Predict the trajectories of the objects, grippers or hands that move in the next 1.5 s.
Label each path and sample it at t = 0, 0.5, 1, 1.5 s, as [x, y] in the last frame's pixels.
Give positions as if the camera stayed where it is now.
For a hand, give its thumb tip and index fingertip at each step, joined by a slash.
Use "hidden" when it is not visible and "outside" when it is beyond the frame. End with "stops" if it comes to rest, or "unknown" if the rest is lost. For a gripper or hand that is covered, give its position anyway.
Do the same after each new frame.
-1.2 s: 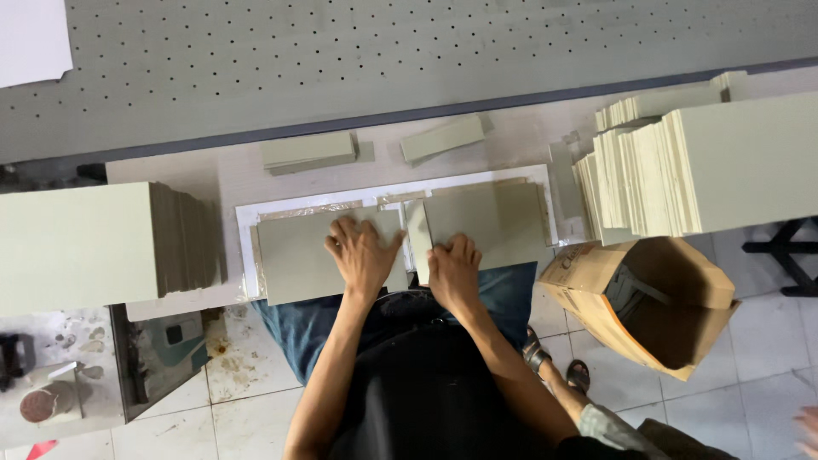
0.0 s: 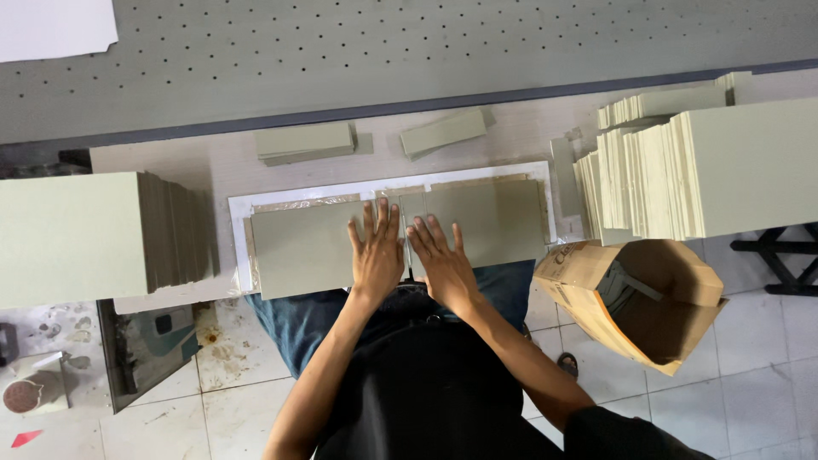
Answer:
left hand: [402, 249]/[397, 214] [378, 236]/[367, 203] [306, 233]/[284, 204] [306, 232]/[278, 203]
right hand: [424, 285]/[411, 237] [408, 298]/[408, 228] [470, 214]/[499, 178] [475, 204]/[522, 162]

